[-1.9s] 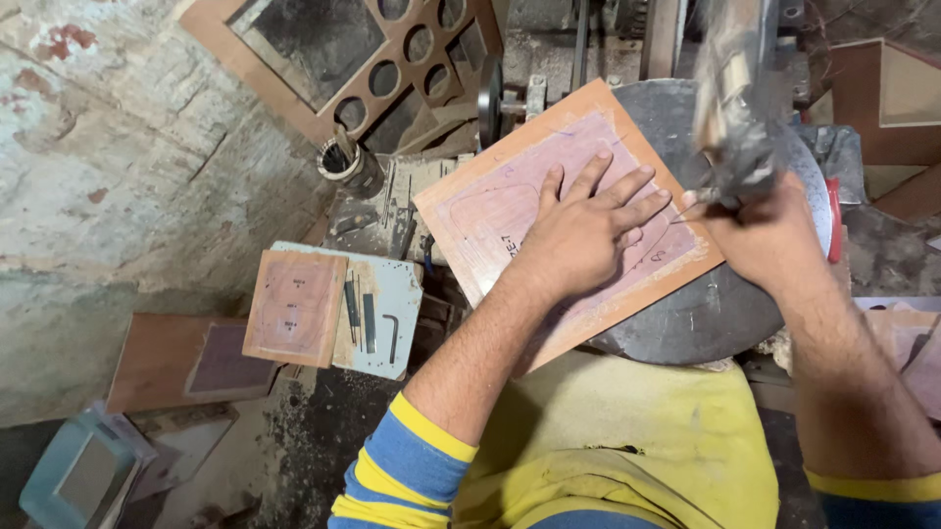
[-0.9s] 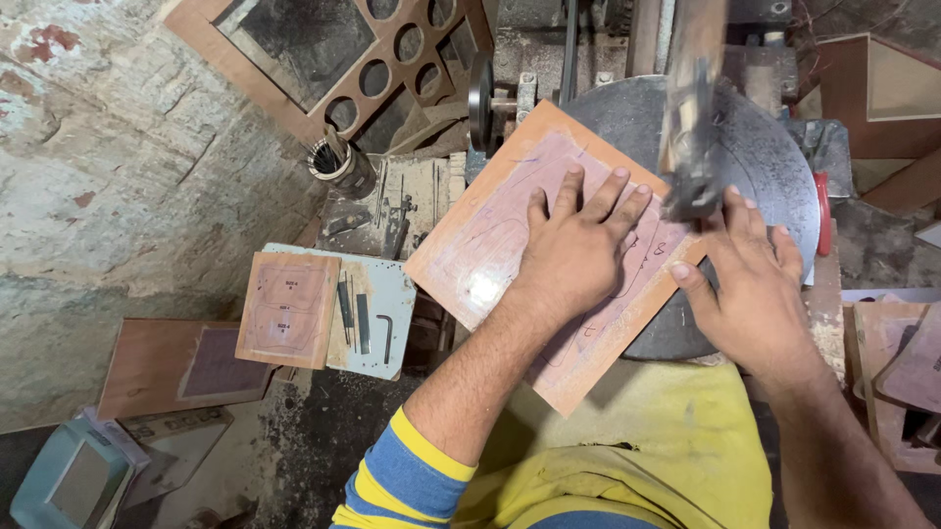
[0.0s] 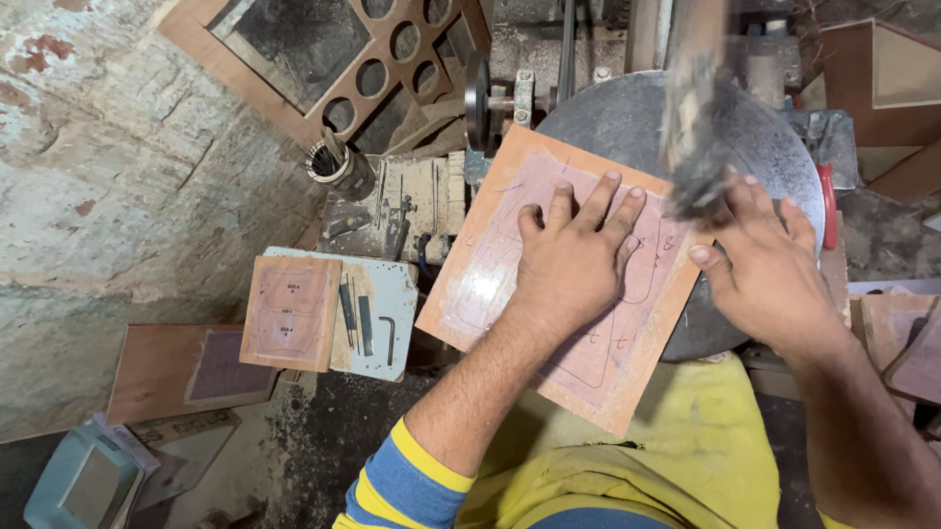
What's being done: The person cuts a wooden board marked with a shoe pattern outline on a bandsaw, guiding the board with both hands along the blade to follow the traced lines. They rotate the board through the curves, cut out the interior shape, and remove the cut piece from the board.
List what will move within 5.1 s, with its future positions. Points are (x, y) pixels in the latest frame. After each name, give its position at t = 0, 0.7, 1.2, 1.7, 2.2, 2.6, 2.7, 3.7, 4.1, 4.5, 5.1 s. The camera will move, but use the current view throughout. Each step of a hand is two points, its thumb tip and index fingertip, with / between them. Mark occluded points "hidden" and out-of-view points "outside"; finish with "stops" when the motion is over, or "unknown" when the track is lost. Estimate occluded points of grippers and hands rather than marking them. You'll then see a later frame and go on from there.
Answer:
wooden board with pink shoe pattern: (568, 279) (570, 275) (571, 272) (573, 273) (575, 268) (576, 265) (576, 265) (576, 256) (578, 251) (579, 245) (580, 241)
left hand: (628, 249)/(635, 194) (629, 244)/(636, 191) (631, 235)/(635, 184) (631, 233)/(633, 181) (632, 228)/(633, 176) (633, 221)/(631, 171) (632, 220)/(631, 170) (635, 211)/(633, 159) (638, 206)/(636, 152) (638, 202)/(635, 150) (639, 196)/(636, 144)
right hand: (699, 254)/(701, 227) (695, 262)/(715, 204) (698, 254)/(713, 199) (701, 247)/(715, 184) (701, 237)/(714, 182) (702, 233)/(722, 177) (701, 231)/(713, 186) (714, 227)/(725, 157) (705, 219)/(704, 191) (711, 213)/(713, 172) (710, 216)/(704, 194)

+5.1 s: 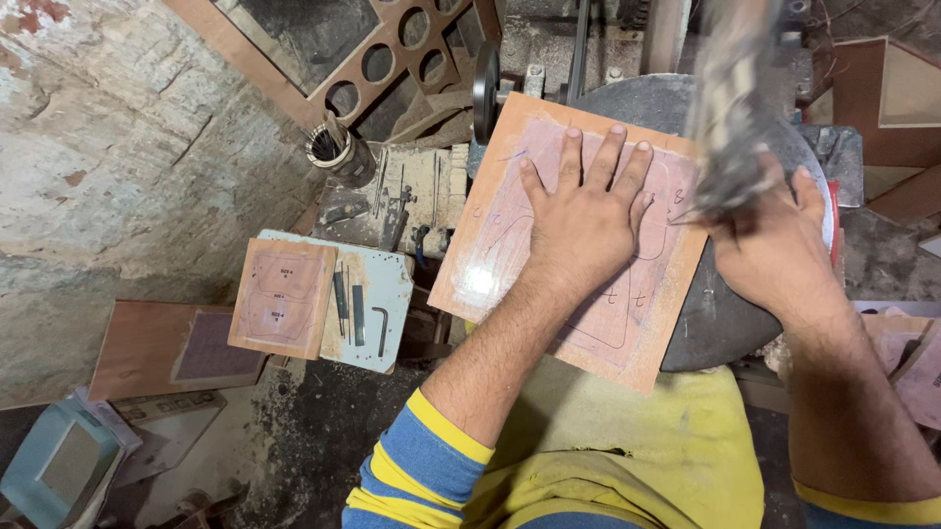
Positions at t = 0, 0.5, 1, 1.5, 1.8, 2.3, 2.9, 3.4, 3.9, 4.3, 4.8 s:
wooden board with pink shoe pattern: (579, 242) (581, 240) (581, 239) (582, 237) (584, 236) (581, 234) (574, 232) (578, 240) (585, 250) (588, 264) (592, 272)
left hand: (641, 201)/(642, 148) (641, 197)/(641, 145) (642, 193)/(639, 142) (643, 190)/(637, 137) (643, 187)/(636, 135) (636, 187)/(629, 134) (635, 178)/(657, 136) (627, 187)/(648, 145) (619, 187)/(630, 141) (613, 197)/(614, 147) (605, 202)/(601, 150)
right hand: (711, 225)/(706, 202) (717, 223)/(716, 167) (718, 227)/(730, 145) (725, 223)/(735, 144) (720, 211)/(720, 162) (690, 259)/(699, 218) (686, 245)/(689, 223) (687, 245)/(688, 216) (700, 241)/(691, 209) (704, 234)/(716, 172) (699, 221)/(706, 175)

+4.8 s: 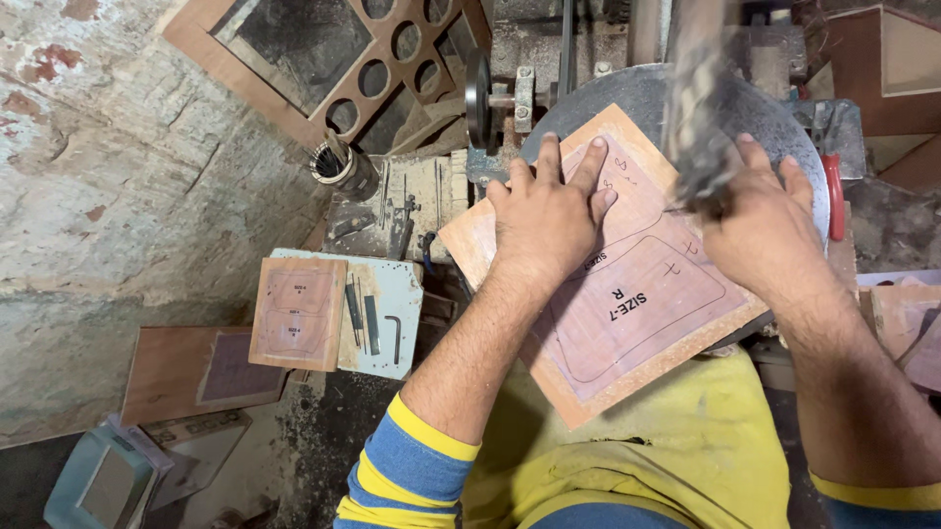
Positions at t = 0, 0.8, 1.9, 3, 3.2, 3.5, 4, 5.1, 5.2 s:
wooden board with pink shoe pattern: (600, 266) (606, 286) (631, 299) (659, 304) (668, 301) (672, 297) (681, 287) (691, 277) (692, 275)
left hand: (606, 195)/(598, 144) (598, 215)/(588, 162) (612, 231)/(639, 191) (618, 242)/(631, 197) (620, 243)/(632, 196) (623, 245)/(631, 196) (627, 242)/(630, 191) (632, 234)/(629, 185) (633, 233)/(629, 184)
right hand: (704, 206)/(708, 160) (698, 213)/(700, 161) (729, 246)/(728, 202) (731, 204)/(724, 181) (739, 200)/(722, 182) (743, 206)/(721, 178) (722, 205)/(710, 168) (738, 190)/(722, 156) (733, 163)/(719, 144)

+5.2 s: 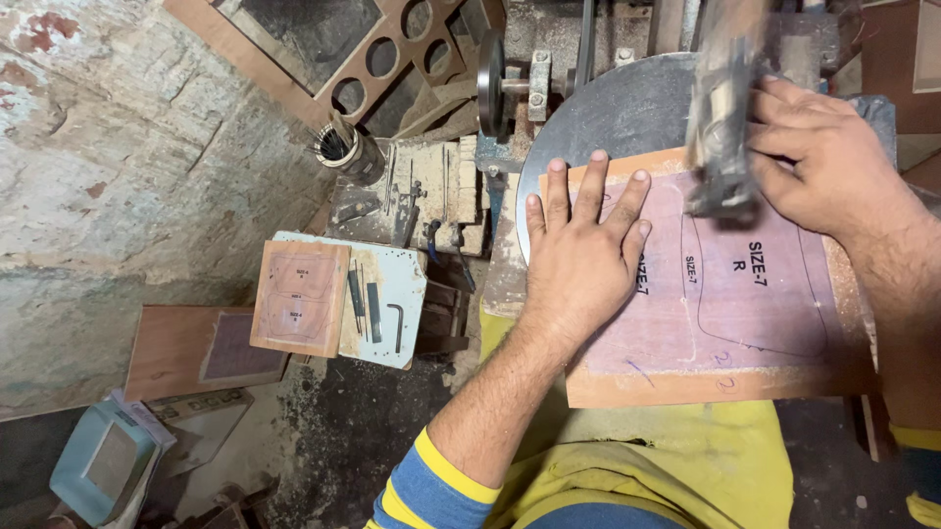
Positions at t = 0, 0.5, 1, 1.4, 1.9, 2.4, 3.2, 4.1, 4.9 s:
wooden board with pink shoe pattern: (703, 273) (703, 267) (702, 261) (703, 273) (708, 268) (712, 276) (710, 278) (708, 255) (703, 252)
right hand: (753, 158)/(739, 138) (758, 157)/(765, 146) (747, 160)/(743, 130) (766, 171)/(755, 155) (757, 161)/(754, 146) (760, 166)/(752, 146) (759, 178)/(748, 157) (748, 163)/(752, 131) (764, 137)/(758, 123)

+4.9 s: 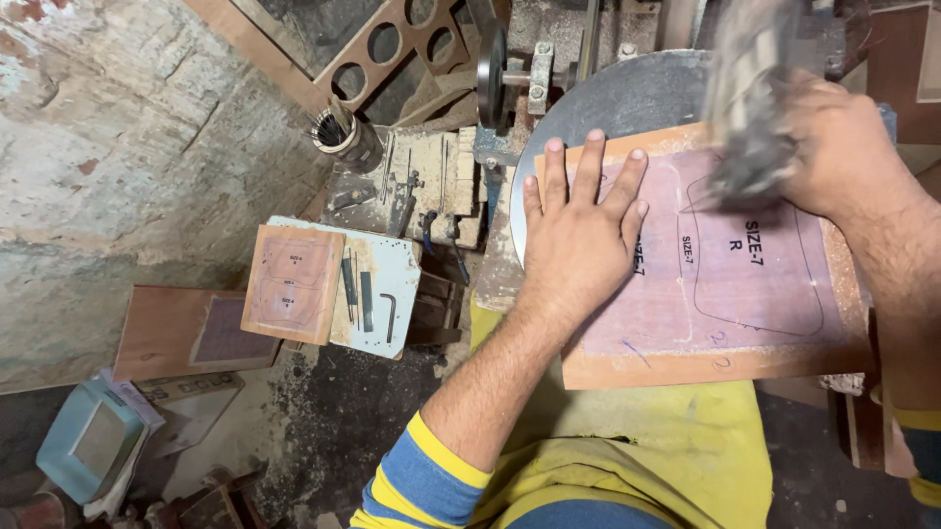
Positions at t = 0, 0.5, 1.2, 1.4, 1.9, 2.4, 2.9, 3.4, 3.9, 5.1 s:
wooden board with pink shoe pattern: (698, 254) (700, 252) (704, 241) (705, 238) (707, 231) (707, 227) (712, 222) (713, 218) (714, 212) (721, 203)
left hand: (640, 210)/(640, 157) (645, 204)/(645, 151) (647, 191)/(650, 138) (648, 189)/(651, 135) (654, 182)/(657, 127) (655, 175)/(662, 123) (664, 168)/(669, 114) (670, 159)/(675, 106) (670, 155)/(677, 102) (675, 145)/(682, 96)
right hand: (766, 141)/(760, 127) (756, 152)/(755, 127) (776, 126)/(771, 113) (768, 130)/(771, 115) (760, 124)/(762, 94) (786, 115)/(787, 106) (783, 131)/(799, 104) (803, 103)/(808, 94) (797, 96)/(791, 74) (819, 67)/(814, 56)

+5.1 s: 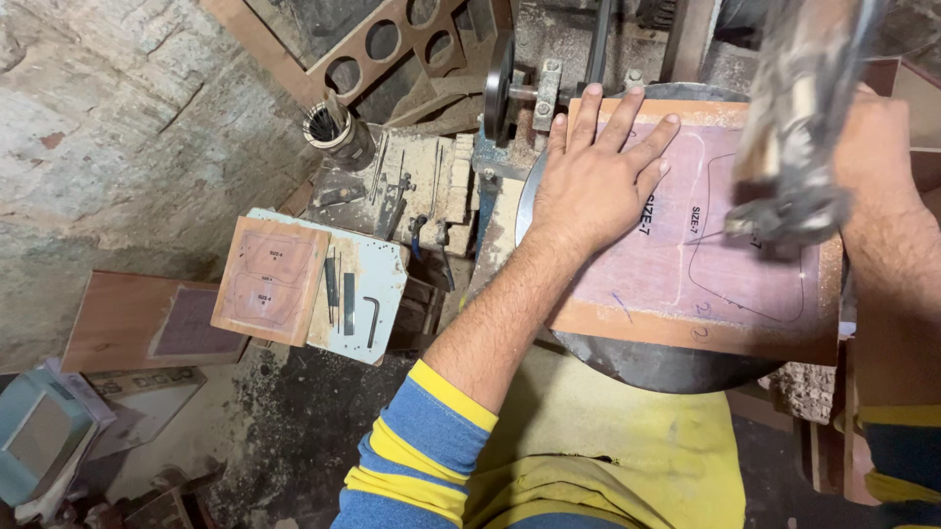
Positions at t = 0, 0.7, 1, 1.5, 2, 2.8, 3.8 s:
wooden board with pink shoe pattern: (703, 228) (701, 227) (698, 232) (700, 226) (696, 215) (682, 223) (666, 249)
left hand: (665, 170)/(675, 122) (662, 169)/(678, 124) (661, 177)/(678, 132) (667, 165)/(685, 123) (665, 154)/(681, 114) (646, 167)/(663, 127) (632, 198)/(645, 159)
right hand: (801, 107)/(796, 96) (789, 145)/(812, 138) (782, 134)/(791, 110) (782, 154)/(799, 123) (800, 117)/(808, 86) (760, 214)/(770, 215) (788, 321)/(740, 317)

